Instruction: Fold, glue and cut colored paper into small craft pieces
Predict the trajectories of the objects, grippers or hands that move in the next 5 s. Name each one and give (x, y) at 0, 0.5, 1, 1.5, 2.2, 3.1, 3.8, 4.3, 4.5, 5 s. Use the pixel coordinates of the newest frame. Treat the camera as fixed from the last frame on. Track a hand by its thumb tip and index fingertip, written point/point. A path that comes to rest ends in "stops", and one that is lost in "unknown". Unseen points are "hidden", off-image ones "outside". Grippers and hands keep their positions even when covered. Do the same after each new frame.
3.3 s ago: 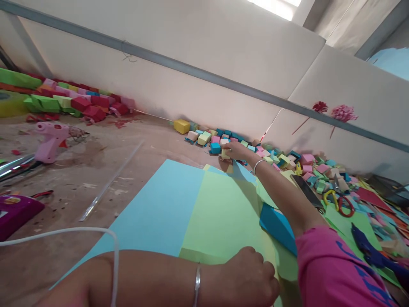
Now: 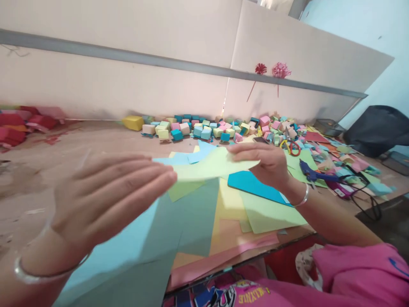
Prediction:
light green paper sheet: (211, 166) (189, 193) (194, 184) (199, 189) (200, 187) (201, 188) (199, 188) (198, 190) (199, 191) (203, 191)
left hand: (161, 180)/(172, 173) (182, 218)/(187, 209) (170, 188)/(170, 183) (173, 193)/(167, 185) (173, 196)/(172, 191) (172, 197)/(177, 195) (175, 196)/(175, 194) (174, 197)/(174, 196) (173, 197)/(174, 197) (185, 191)/(179, 193)
right hand: (241, 159)/(232, 162) (229, 208)/(225, 208) (222, 178)/(234, 185) (224, 183)/(226, 182) (225, 179)/(232, 182) (225, 181)/(227, 181) (231, 183)/(220, 178) (226, 184)/(224, 178) stops

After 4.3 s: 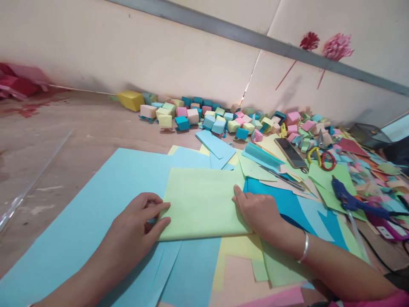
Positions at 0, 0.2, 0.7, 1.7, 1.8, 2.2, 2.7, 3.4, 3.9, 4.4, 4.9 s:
light green paper sheet: (201, 203) (203, 204) (207, 204) (209, 206) (211, 206) (211, 207) (207, 210) (203, 202) stops
left hand: (169, 215)/(171, 208) (168, 214)/(171, 209) (186, 205)/(177, 205) (198, 202)/(203, 187) (200, 201)/(200, 191) (202, 198)/(208, 190) (213, 204)/(227, 201) (213, 219)/(229, 202) stops
right hand: (238, 199)/(236, 189) (238, 199)/(236, 189) (239, 200)/(235, 188) (250, 203)/(236, 187) (251, 203)/(237, 187) (251, 203)/(237, 187) (251, 202)/(238, 187) (213, 243)/(208, 233) (229, 252)/(221, 242) (233, 269)/(223, 244) (211, 279)/(192, 242)

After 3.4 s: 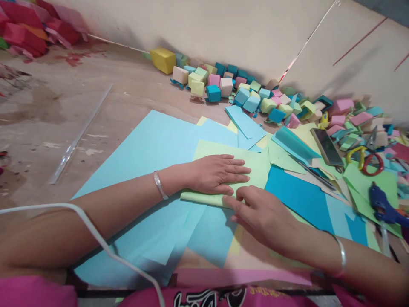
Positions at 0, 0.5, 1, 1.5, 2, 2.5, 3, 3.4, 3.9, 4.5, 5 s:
left hand: (235, 192)/(251, 181) (234, 195)/(252, 181) (235, 195)/(252, 181) (234, 195)/(250, 181) (235, 195)/(251, 182) (234, 194)/(251, 183) (234, 195)/(251, 183) (235, 194)/(251, 184) (230, 190)/(250, 183) (235, 196)/(251, 182) (238, 181)/(254, 160)
right hand: (235, 213)/(228, 203) (246, 224)/(239, 214) (250, 238)/(242, 216) (226, 240)/(213, 207) (218, 234)/(205, 206) (210, 234)/(203, 207) (210, 229)/(201, 203) (209, 223)/(199, 200) (197, 225)/(186, 198) (245, 228)/(235, 209) (261, 215)/(251, 210)

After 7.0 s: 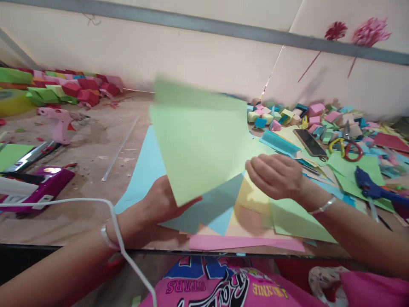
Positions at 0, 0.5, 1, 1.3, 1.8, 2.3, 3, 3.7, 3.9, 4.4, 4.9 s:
light green paper sheet: (199, 141) (219, 164) (222, 159) (221, 160) (218, 162) (221, 167) stops
large light blue paper sheet: (150, 175) (160, 166) stops
left hand: (199, 197)/(204, 187) (204, 190)/(210, 184) (207, 187)/(206, 184) (199, 180)/(196, 184) (190, 184)/(195, 191) (197, 194)/(192, 199) (201, 191)/(195, 200) (203, 193)/(195, 201) (201, 193)/(194, 201) (201, 192)/(194, 200) (204, 206)/(209, 204)
right hand: (255, 172)/(247, 172) (249, 169)/(242, 169) (239, 174)/(238, 180) (240, 175)/(243, 181) (244, 172)/(241, 173) (236, 176)/(248, 182) stops

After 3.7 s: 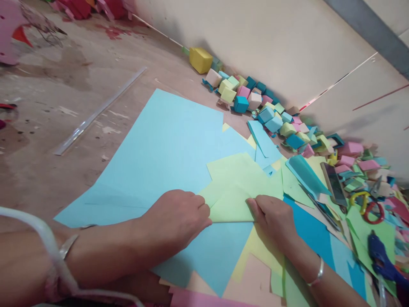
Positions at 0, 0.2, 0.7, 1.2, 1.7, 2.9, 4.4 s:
light green paper sheet: (238, 188) (238, 188) (238, 188) (236, 186) (235, 186) (237, 185) (245, 181)
left hand: (207, 216)/(193, 225) (205, 215)/(192, 224) (205, 214)/(192, 223) (204, 234)/(211, 234) (207, 244)/(210, 238) (222, 241)/(222, 233) (243, 216)/(242, 209)
right hand: (250, 200)/(262, 217) (250, 199)/(263, 217) (250, 200)/(263, 218) (251, 200)/(263, 218) (251, 200)/(262, 217) (257, 197)/(254, 203) (270, 202)/(262, 201)

